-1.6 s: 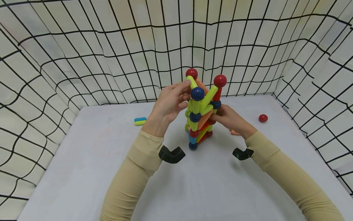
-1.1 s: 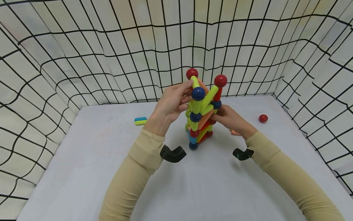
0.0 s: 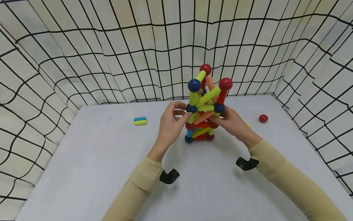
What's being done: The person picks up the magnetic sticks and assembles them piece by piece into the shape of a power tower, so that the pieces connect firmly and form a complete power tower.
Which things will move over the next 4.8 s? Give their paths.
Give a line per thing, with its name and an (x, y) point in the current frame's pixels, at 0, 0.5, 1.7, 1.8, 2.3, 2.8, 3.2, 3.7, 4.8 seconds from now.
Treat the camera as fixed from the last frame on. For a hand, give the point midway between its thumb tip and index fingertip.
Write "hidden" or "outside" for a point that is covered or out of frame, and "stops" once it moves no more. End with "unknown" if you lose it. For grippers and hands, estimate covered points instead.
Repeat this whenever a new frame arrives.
short lime green magnetic stick: (141, 123) (141, 123) (141, 123) (143, 125) (156, 119) (181, 85) (187, 82) (187, 82) (190, 82)
left hand: (182, 109) (178, 95) (133, 124) (135, 125) (150, 119) (174, 87) (178, 84) (179, 83) (174, 100)
right hand: (201, 111) (198, 119) (204, 110) stops

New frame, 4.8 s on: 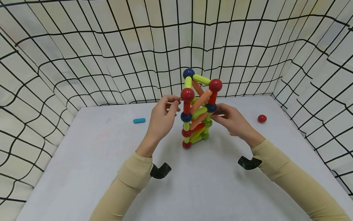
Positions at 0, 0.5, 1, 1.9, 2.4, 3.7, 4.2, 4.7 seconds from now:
short lime green magnetic stick: (188, 83) (189, 81) (209, 78) (207, 85) stops
short blue magnetic stick: (140, 120) (140, 120) (140, 120) (139, 120) (150, 126) (181, 96) (186, 88) (189, 86)
left hand: (172, 101) (178, 116) (175, 102) (136, 116) (139, 122) (174, 96) (177, 89) (179, 88)
right hand: (203, 113) (203, 115) (201, 120) (209, 104) (206, 104) (202, 105) stops

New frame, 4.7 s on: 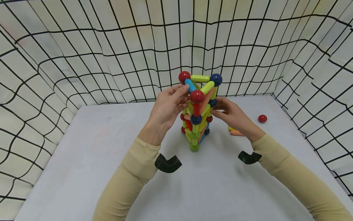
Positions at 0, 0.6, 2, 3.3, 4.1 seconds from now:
short blue magnetic stick: (190, 86) (191, 83) (191, 79) stops
long orange magnetic stick: (238, 133) (238, 133) (240, 134) (194, 63) (194, 65)
left hand: (180, 87) (187, 115) (181, 107) (182, 109) (182, 110)
right hand: (204, 107) (207, 108) (236, 135) (188, 68) (190, 68)

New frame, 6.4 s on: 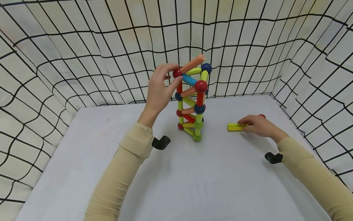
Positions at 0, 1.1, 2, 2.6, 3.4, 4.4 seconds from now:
short lime green magnetic stick: (194, 71) (194, 71) (194, 71) (194, 71) (188, 74) (187, 74)
long orange magnetic stick: (192, 64) (187, 57) (185, 55) (185, 56) (184, 60) (184, 61)
long yellow magnetic stick: (237, 129) (232, 71) (204, 52) (204, 53) (198, 53) (196, 55)
long lime green magnetic stick: (237, 125) (237, 125) (237, 125) (237, 125) (237, 125) (229, 78)
left hand: (173, 72) (177, 68) (175, 67) (174, 71) (174, 80) (173, 73)
right hand: (233, 125) (223, 77) (197, 56) (208, 65) (232, 115) (222, 82)

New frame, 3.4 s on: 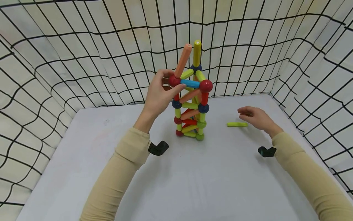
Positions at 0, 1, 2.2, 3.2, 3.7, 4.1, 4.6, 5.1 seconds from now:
long yellow magnetic stick: (197, 53) (191, 58) stops
long lime green magnetic stick: (237, 125) (228, 78) (200, 62) stops
red magnetic ball: (260, 117) (260, 117) (260, 117) (260, 117) (253, 112) (230, 67) (201, 34) (195, 36)
left hand: (173, 81) (172, 74) (172, 74) (168, 81) (168, 81) (168, 81) (168, 81) (171, 73)
right hand: (231, 115) (221, 82) (196, 67) (253, 107) (241, 111) (223, 67) (197, 33) (188, 34)

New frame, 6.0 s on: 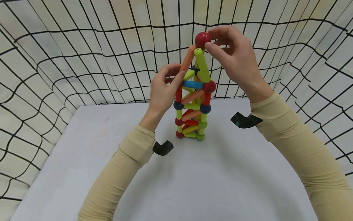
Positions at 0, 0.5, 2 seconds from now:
red magnetic ball: (203, 41) (194, 36) (194, 34)
left hand: (175, 70) (176, 70) (179, 35)
right hand: (200, 41) (197, 37) (198, 76)

